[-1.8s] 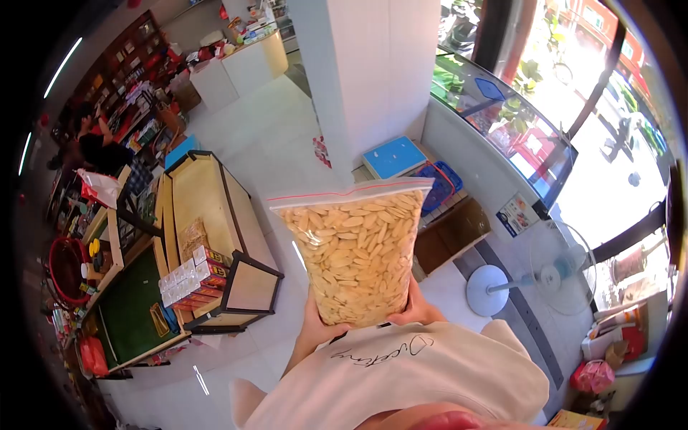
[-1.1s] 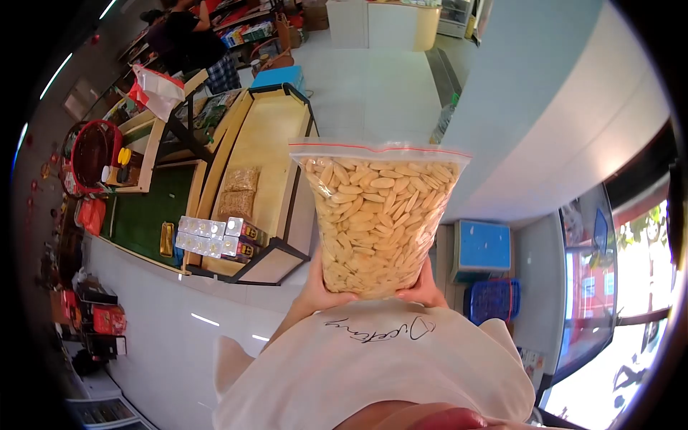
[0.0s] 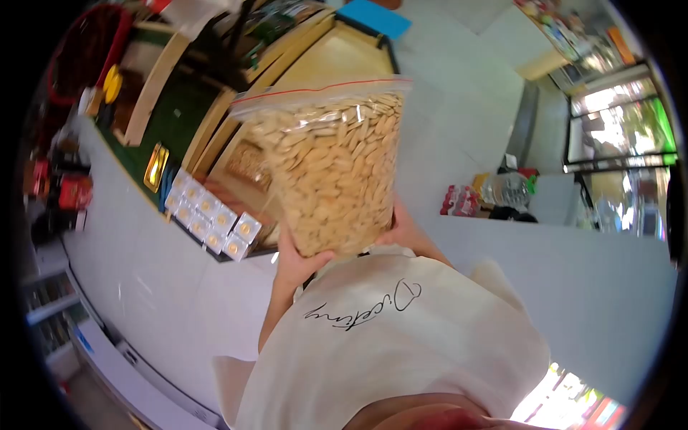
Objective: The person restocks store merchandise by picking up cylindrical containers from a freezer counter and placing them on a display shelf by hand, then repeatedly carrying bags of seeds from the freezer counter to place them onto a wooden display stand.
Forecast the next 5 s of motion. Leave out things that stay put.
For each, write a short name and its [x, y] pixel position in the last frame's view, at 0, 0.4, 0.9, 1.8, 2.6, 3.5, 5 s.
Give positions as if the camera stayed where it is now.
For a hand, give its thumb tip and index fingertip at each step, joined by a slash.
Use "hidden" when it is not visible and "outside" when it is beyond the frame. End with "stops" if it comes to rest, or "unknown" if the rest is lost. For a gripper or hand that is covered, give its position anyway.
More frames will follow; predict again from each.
clear zip bag of seeds: [331, 170] [279, 161] [219, 135] [224, 207] hidden hidden hidden
left hand: [335, 252]/[301, 204] [303, 190]/[298, 190] [246, 164]/[245, 170] [368, 328]/[369, 325] [292, 362]/[295, 357] [270, 414]/[273, 411] [199, 420]/[203, 417]
right hand: [369, 237]/[368, 176] [316, 176]/[315, 178] [249, 150]/[255, 147] [226, 269]/[207, 259] [206, 300]/[190, 295] outside outside

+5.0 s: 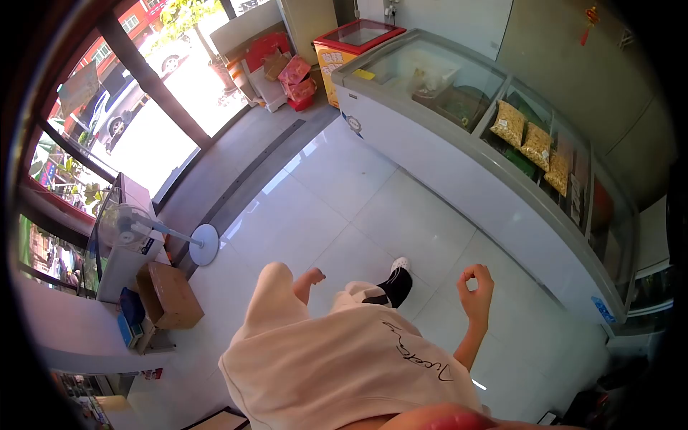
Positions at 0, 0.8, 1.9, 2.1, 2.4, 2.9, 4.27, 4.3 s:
clear zip bag of seeds: [509, 123] [509, 123] [474, 160] [497, 248] [508, 393] outside outside outside
left hand: [327, 278]/[323, 279] [494, 128]/[488, 121] [521, 188]/[492, 191] [560, 283]/[523, 300] [582, 377]/outside outside unknown
right hand: [463, 276]/[468, 278] [521, 152]/[520, 151] [521, 177]/[494, 154] [558, 256]/[517, 225] [574, 353]/[528, 355] outside outside outside

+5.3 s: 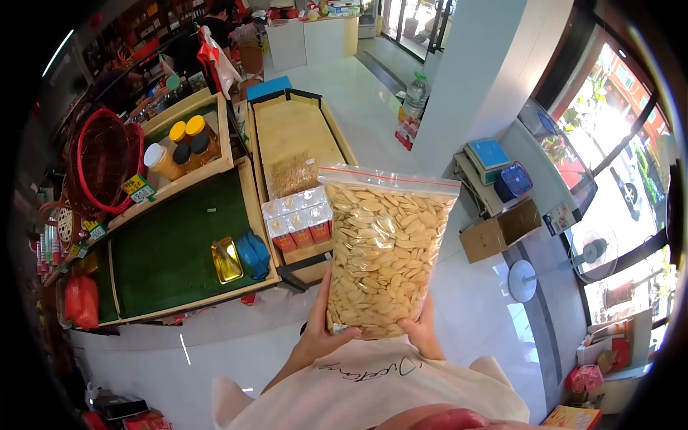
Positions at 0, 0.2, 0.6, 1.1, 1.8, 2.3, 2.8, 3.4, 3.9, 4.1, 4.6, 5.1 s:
clear zip bag of seeds: [383, 254] [358, 196] [332, 155] [340, 170] [291, 125] [284, 158] [284, 155] [284, 155] hidden hidden hidden hidden
left hand: [362, 328]/[329, 268] [342, 254]/[313, 206] [318, 180]/[305, 165] [332, 178]/[318, 179] [303, 142]/[299, 151] [307, 172]/[301, 179] [302, 214]/[294, 216] [357, 418]/[347, 422] outside outside outside outside
right hand: [395, 307]/[409, 261] [373, 245]/[388, 213] [344, 172]/[355, 166] [354, 171]/[358, 178] [312, 119]/[304, 115] [293, 145]/[289, 145] [295, 158]/[291, 159] [316, 381]/[315, 387] outside outside outside unknown

